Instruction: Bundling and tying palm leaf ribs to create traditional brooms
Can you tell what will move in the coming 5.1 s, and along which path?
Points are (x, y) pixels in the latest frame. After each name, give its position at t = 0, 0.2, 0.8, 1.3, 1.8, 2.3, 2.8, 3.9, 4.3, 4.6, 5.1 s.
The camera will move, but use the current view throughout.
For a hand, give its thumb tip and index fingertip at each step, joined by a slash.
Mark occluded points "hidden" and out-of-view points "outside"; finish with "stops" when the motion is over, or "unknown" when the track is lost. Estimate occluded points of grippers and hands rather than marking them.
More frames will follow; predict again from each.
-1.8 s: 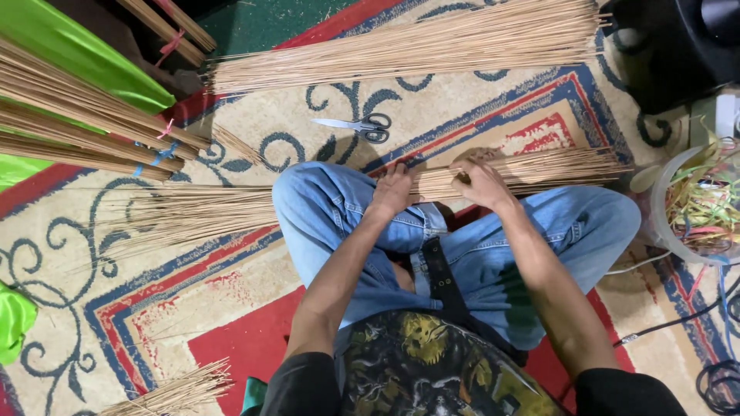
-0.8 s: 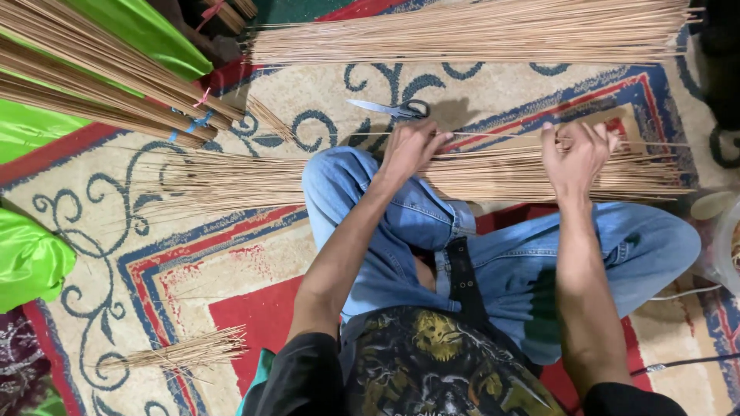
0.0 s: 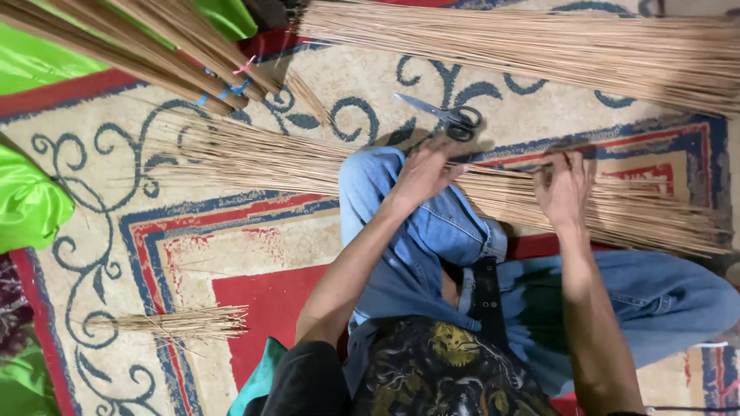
bunch of short rib offcuts: (309, 99) (309, 99) (309, 99) (314, 96) (317, 86) (323, 89) (297, 108) (188, 258) stops
left hand: (461, 169)/(462, 144) (370, 123)/(366, 111) (266, 115)/(269, 109) (271, 114)/(273, 109) (259, 126)/(260, 118) (243, 143)/(248, 136) (228, 148)/(254, 131) (162, 307)/(175, 286) (162, 293)/(176, 272) (181, 252)/(192, 234) (261, 126)/(265, 125)
right hand: (539, 173)/(543, 165) (463, 129)/(463, 123) (297, 102)/(315, 84) (318, 105)/(323, 104) (309, 91)/(318, 88) (315, 95)/(323, 90) (286, 115)/(294, 109) (198, 256)/(194, 249) (210, 242)/(204, 232) (229, 191)/(234, 184) (345, 100)/(338, 92)

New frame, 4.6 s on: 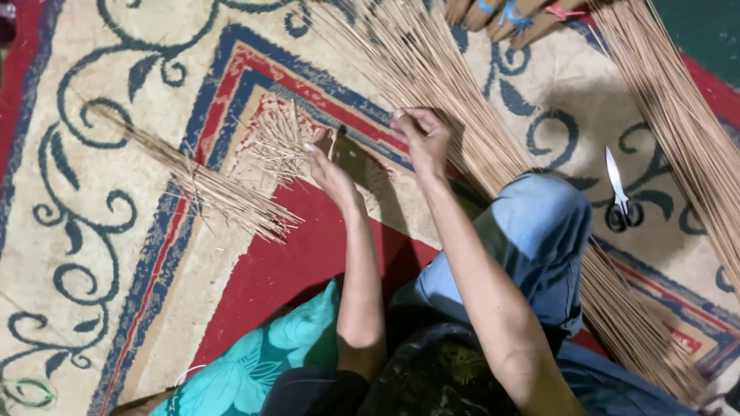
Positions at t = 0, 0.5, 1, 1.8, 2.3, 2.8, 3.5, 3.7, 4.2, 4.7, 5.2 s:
left hand: (309, 145)/(322, 128) (505, 91)/(497, 87) (539, 107)/(541, 83) (538, 106)/(537, 94) (534, 96)/(545, 83) (524, 106)/(531, 87) (526, 111)/(525, 104) (531, 112)/(534, 96) (548, 117)/(535, 92) (536, 105)/(532, 95) (536, 101)/(539, 89)
right hand: (397, 116)/(402, 111) (563, 120)/(565, 108) (572, 106)/(576, 78) (566, 106)/(561, 80) (550, 121)/(559, 90) (556, 113)/(573, 74) (558, 107)/(558, 90) (558, 87)/(564, 67) (555, 77)/(562, 71) (578, 82)/(577, 79) (550, 112)/(546, 99)

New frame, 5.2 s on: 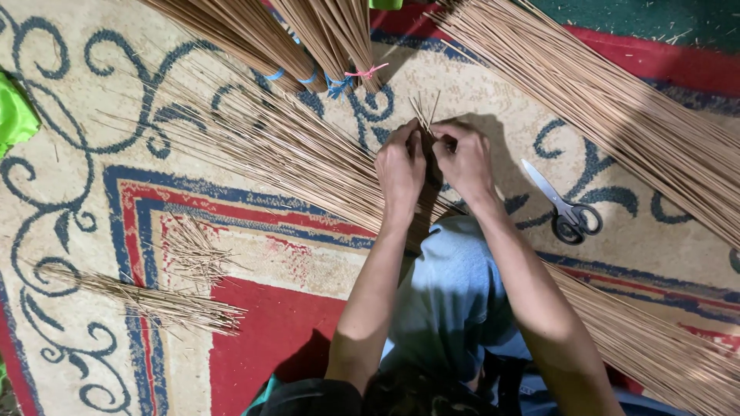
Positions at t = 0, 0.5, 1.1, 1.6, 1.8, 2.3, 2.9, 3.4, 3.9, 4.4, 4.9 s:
few short rib scraps: (424, 118) (420, 124) (420, 125) (403, 152) (364, 165) (213, 269) (183, 277) hidden hidden hidden hidden
left hand: (417, 137)/(418, 123) (442, 136)/(419, 136) (422, 143)/(416, 141) (407, 149)/(399, 143) (367, 165)/(360, 159) (206, 266)/(203, 261) (187, 294)/(190, 291) (192, 285)/(178, 295) (313, 211)/(305, 206) (431, 155)/(413, 153) (412, 164)/(416, 155)
right hand: (444, 140)/(434, 127) (479, 145)/(468, 131) (477, 148)/(466, 135) (463, 155)/(455, 139) (416, 163)/(405, 149) (220, 255)/(200, 251) (232, 265)/(214, 261) (253, 254)/(237, 247) (379, 173)/(372, 164) (434, 118)/(444, 105) (457, 122)/(461, 105)

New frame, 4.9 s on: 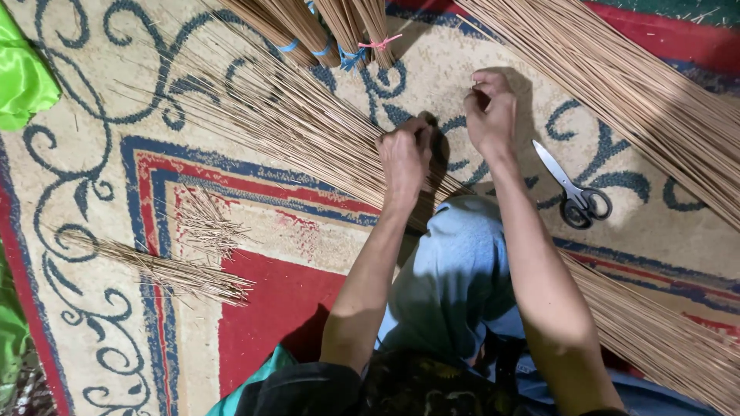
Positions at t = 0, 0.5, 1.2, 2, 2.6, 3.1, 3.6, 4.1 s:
loose bundle of long palm ribs: (434, 191) (434, 191) (434, 191) (434, 191) (434, 191) (561, 274) (568, 273) (552, 269)
left hand: (421, 137)/(425, 128) (387, 143)/(388, 142) (205, 259)/(204, 250) (259, 238)/(268, 227) (615, 288)/(614, 283) (558, 337)/(622, 305) (604, 345)/(629, 314) (595, 308)/(604, 300)
right hand: (469, 94)/(474, 76) (452, 129)/(454, 116) (225, 231)/(218, 218) (306, 219)/(303, 195) (616, 296)/(627, 282) (595, 353)/(639, 322) (630, 338)/(636, 326) (636, 345)/(641, 339)

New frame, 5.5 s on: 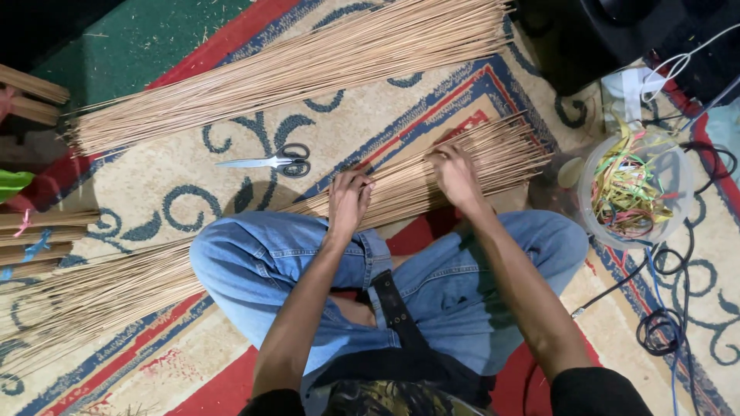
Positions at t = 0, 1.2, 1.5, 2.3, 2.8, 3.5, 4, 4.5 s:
loose bundle of long palm ribs: (384, 194) (387, 189) (387, 191) (381, 197) (376, 210) (326, 208) (358, 217) (356, 213)
left hand: (372, 186)/(370, 186) (394, 209)/(372, 168) (388, 226)/(381, 174) (381, 217)/(376, 189) (376, 230)/(365, 198) (296, 153)/(274, 126) (358, 226)/(349, 201) (355, 226)/(345, 211)
right hand: (436, 167)/(427, 164) (430, 181)/(422, 161) (428, 213)/(387, 167) (416, 193)/(414, 172) (434, 214)/(425, 170) (321, 152)/(316, 135) (354, 219)/(353, 209) (355, 221)/(362, 216)

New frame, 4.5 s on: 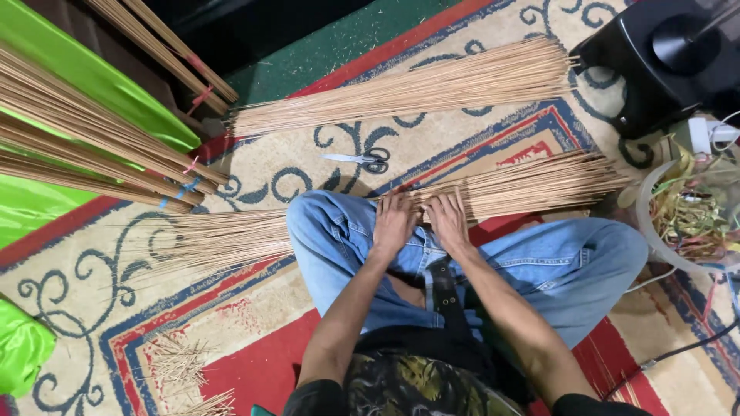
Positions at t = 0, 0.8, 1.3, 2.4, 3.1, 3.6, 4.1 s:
single long palm rib: hidden (507, 134) (431, 147) (402, 135) (424, 136) (432, 135) (417, 136)
left hand: (419, 216)/(412, 202) (414, 157)/(407, 169) (405, 148)/(396, 160) (386, 140)/(386, 138) (388, 141)/(386, 142) (389, 145)/(385, 142) (390, 147)/(385, 143)
right hand: (421, 208)/(427, 205) (452, 149)/(459, 154) (451, 145)/(455, 155) (418, 138)/(421, 139) (449, 140)/(452, 140) (454, 138)/(454, 133) (434, 141)/(432, 138)

